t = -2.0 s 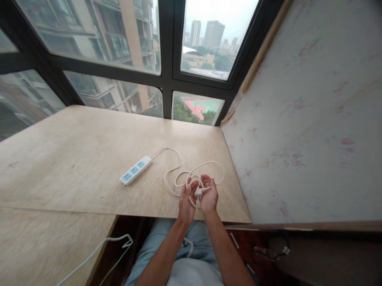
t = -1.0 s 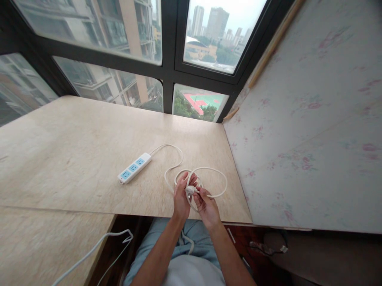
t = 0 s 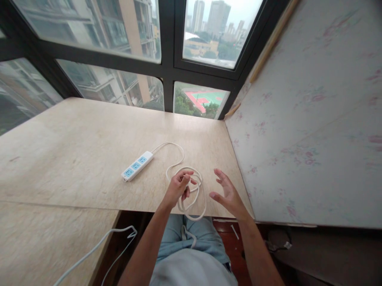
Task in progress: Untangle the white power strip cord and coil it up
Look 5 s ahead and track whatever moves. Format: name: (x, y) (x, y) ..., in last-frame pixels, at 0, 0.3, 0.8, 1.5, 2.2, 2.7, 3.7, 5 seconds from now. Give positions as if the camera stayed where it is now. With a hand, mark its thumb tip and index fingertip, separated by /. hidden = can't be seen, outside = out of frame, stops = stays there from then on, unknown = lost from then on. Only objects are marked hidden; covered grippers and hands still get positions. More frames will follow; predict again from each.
white power strip with cord: (189, 183) (186, 182) (185, 185) (186, 191) (191, 162) (191, 163) (184, 165) (183, 171)
left hand: (190, 174)/(193, 173) (192, 177)/(199, 177) (183, 173)/(200, 182) (181, 179)/(190, 175) (189, 172)/(192, 171) (183, 162)/(192, 159) (171, 161)/(180, 157) (181, 174)/(183, 168)
right hand: (211, 194)/(216, 171) (190, 200)/(186, 176) (190, 198)/(186, 186) (196, 191)/(196, 192) (234, 157)/(231, 159) (217, 169)/(218, 171) (194, 183)/(191, 181) (193, 190)/(193, 182)

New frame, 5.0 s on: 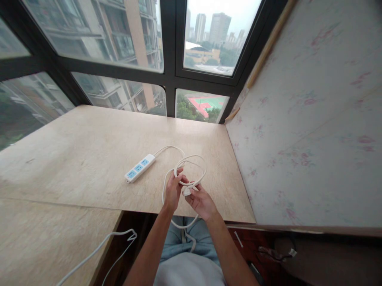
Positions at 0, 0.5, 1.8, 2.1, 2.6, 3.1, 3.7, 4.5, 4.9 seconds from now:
white power strip with cord: (183, 172) (185, 175) (180, 176) (179, 176) (178, 172) (168, 166) (165, 177) (164, 171) (166, 176)
left hand: (181, 175)/(183, 170) (187, 185)/(185, 175) (176, 166)/(175, 160) (176, 165)/(173, 156) (173, 156)/(171, 150) (144, 149)/(144, 141) (151, 160)/(159, 151) (136, 162)/(136, 152) (131, 170)/(131, 159)
right hand: (192, 190)/(193, 183) (189, 188)/(194, 183) (202, 188)/(201, 193) (199, 186)/(198, 194) (178, 222)/(173, 202) (213, 196)/(210, 197) (226, 191)/(235, 196) (202, 198)/(201, 200) (202, 184)/(199, 182)

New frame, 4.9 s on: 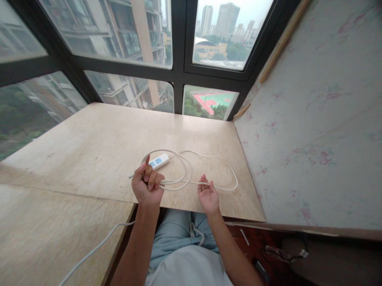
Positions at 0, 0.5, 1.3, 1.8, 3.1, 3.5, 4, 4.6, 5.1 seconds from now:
white power strip with cord: (177, 172) (177, 186) (188, 194) (192, 191) (189, 191) (183, 191) (187, 188) (189, 188) (191, 186)
left hand: (145, 164)/(145, 155) (160, 169)/(165, 172) (204, 185)/(200, 184) (197, 178)/(200, 170) (190, 174)/(190, 180) (184, 175)/(183, 181) (194, 167)/(194, 179) (195, 161)/(195, 185) (192, 166)/(202, 172)
right hand: (210, 180)/(208, 178) (218, 184)/(206, 189) (204, 193)/(203, 197) (209, 180)/(207, 188) (225, 176)/(223, 175) (236, 171)/(237, 174) (207, 188)/(208, 168) (196, 182)/(196, 172) (200, 184)/(194, 184)

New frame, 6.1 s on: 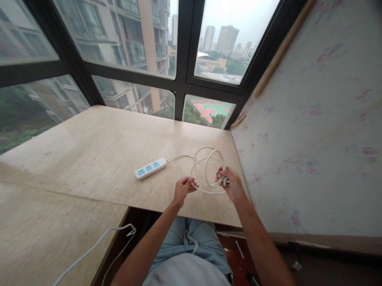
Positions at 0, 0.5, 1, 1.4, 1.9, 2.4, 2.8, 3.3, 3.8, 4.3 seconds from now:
white power strip with cord: (205, 168) (202, 176) (204, 175) (203, 175) (197, 175) (193, 182) (192, 196) (191, 198) (192, 193) (197, 172)
left hand: (194, 177)/(195, 181) (187, 171)/(189, 171) (194, 180)/(196, 172) (205, 199)/(199, 179) (191, 183)/(192, 184) (184, 182)/(183, 187) (196, 169)/(199, 192) (201, 168)/(197, 171) (200, 165)/(198, 170) (177, 173)/(178, 165)
right hand: (220, 172)/(220, 170) (207, 189)/(206, 188) (206, 187)/(205, 191) (204, 186)/(198, 185) (195, 188)/(194, 188) (216, 186)/(214, 180) (191, 203)/(188, 175) (191, 197)/(192, 191) (193, 190)/(190, 186) (209, 168)/(213, 165)

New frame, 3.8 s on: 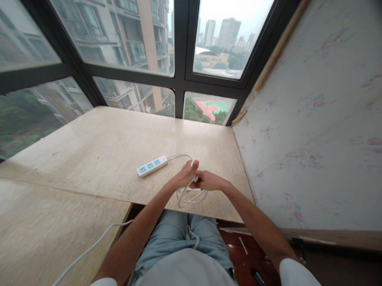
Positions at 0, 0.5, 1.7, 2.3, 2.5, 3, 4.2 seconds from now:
white power strip with cord: (192, 189) (194, 168) (189, 167) (193, 161) (192, 160) (196, 162) (197, 170)
left hand: (198, 161)/(197, 167) (177, 170)/(178, 162) (181, 156)/(184, 154) (172, 156)/(183, 160) (176, 167)/(187, 168) (195, 167)/(188, 161) (185, 168)/(187, 172)
right hand: (192, 186)/(189, 183) (207, 164)/(210, 161) (201, 161)/(206, 164) (207, 159)/(209, 163) (206, 158)/(206, 163) (205, 171)/(203, 172) (199, 187)/(199, 191)

